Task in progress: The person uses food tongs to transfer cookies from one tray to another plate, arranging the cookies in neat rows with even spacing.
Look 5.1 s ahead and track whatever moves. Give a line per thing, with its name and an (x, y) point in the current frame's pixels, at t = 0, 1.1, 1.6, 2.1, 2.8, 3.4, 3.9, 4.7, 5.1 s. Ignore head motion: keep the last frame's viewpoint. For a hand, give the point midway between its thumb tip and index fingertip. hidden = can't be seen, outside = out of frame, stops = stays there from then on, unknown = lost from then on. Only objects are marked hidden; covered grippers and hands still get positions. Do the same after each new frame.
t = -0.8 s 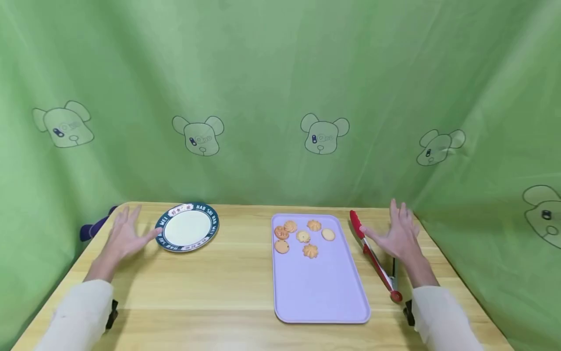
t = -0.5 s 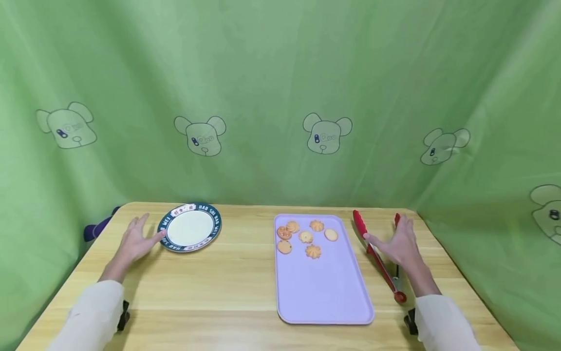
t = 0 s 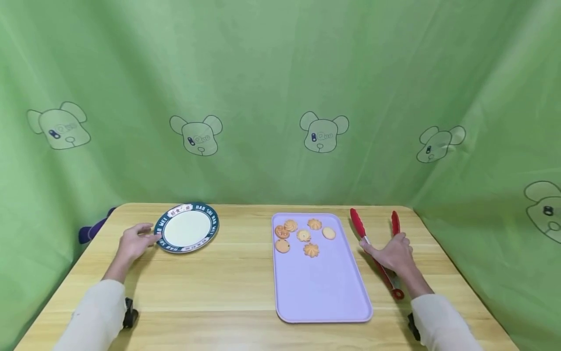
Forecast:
white plate with teal rim: (186, 227) (191, 234) (196, 242) (210, 255) (221, 266) (224, 272) stops
red food tongs: (385, 252) (386, 242) (381, 236) (365, 238) (352, 254) (349, 261) (348, 261) (328, 250) (299, 246)
golden flower-shaped cookie: (311, 250) (311, 250) (311, 250) (311, 250) (311, 250) (311, 250) (311, 248) (290, 238) (259, 236)
left hand: (172, 229) (181, 238) (187, 246) (199, 256) (209, 266) (211, 271) stops
right hand: (394, 238) (394, 234) (387, 233) (374, 238) (359, 252) (355, 260) (354, 262) (335, 251) (305, 245)

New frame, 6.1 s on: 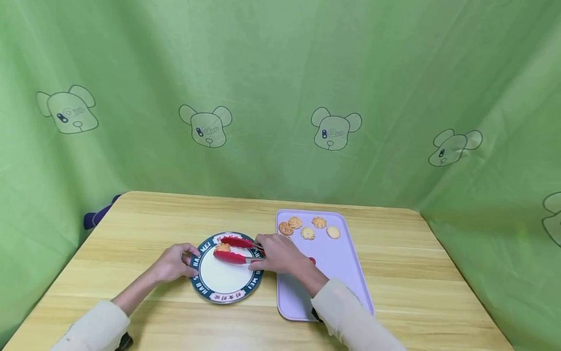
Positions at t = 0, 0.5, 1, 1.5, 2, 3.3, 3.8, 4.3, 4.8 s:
red food tongs: (261, 253) (262, 257) (277, 255) (311, 251) (336, 250) (341, 245) (325, 238) (295, 242) (279, 251)
pale swirl cookie: (308, 234) (308, 234) (308, 234) (308, 234) (308, 234) (307, 227) (289, 221) (259, 228) (242, 241)
right hand: (267, 254) (268, 254) (285, 254) (317, 251) (342, 248) (348, 241) (330, 236) (300, 240) (286, 250)

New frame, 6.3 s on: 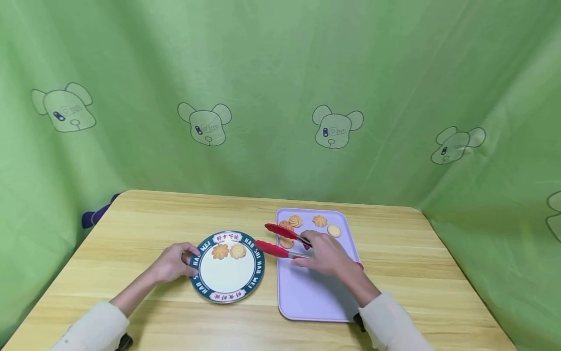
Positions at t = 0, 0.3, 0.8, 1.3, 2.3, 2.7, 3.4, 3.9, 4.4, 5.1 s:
red food tongs: (304, 250) (316, 251) (327, 255) (326, 256) (315, 247) (293, 246) (262, 260) (252, 269) (252, 269) (288, 262)
round cookie with dark specks: (286, 242) (286, 242) (286, 242) (286, 240) (275, 232) (253, 231) (220, 252) (209, 266) stops
right hand: (309, 250) (321, 251) (334, 254) (332, 256) (321, 247) (300, 246) (269, 259) (260, 270) (260, 268) (296, 260)

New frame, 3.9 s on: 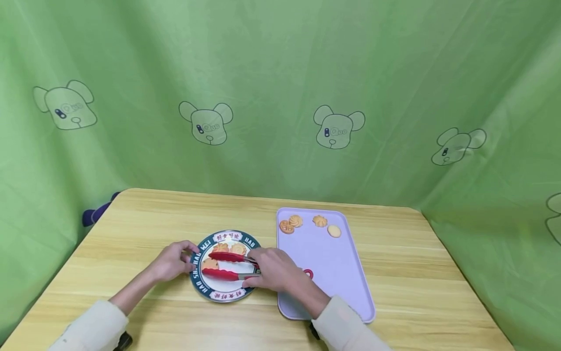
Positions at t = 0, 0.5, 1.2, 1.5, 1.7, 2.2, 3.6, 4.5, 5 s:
red food tongs: (252, 268) (253, 268) (288, 262) (316, 256) (329, 253) (351, 250) (363, 250) (342, 245) (306, 255)
smooth pale round cookie: (334, 231) (334, 231) (334, 231) (334, 231) (334, 231) (334, 231) (336, 228) (307, 224) (268, 238)
right hand: (260, 269) (260, 267) (296, 259) (321, 255) (335, 252) (359, 250) (369, 250) (348, 246) (313, 256)

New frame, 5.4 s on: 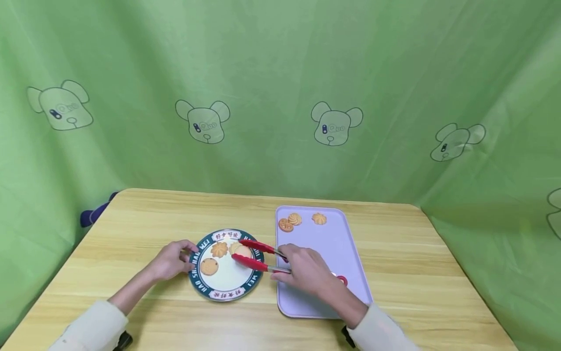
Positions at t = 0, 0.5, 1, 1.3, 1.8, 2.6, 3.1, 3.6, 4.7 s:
red food tongs: (281, 263) (266, 270) (265, 271) (275, 269) (297, 261) (335, 238) (345, 236) (347, 238) (330, 242)
smooth pale round cookie: (243, 253) (229, 262) stops
golden flower-shaped cookie: (319, 218) (319, 218) (319, 218) (319, 218) (319, 218) (319, 218) (319, 218) (320, 217) (295, 219)
right hand: (290, 265) (274, 272) (273, 271) (281, 268) (304, 258) (344, 234) (353, 237) (356, 237) (336, 242)

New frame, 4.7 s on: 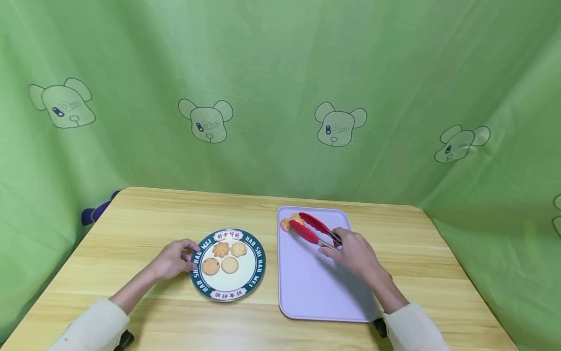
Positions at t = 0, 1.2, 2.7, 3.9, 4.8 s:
red food tongs: (332, 243) (291, 270) (326, 238) (328, 234) (327, 233)
golden flower-shaped cookie: (297, 219) (248, 260) stops
right hand: (339, 243) (297, 269) (335, 240) (336, 235) (333, 234)

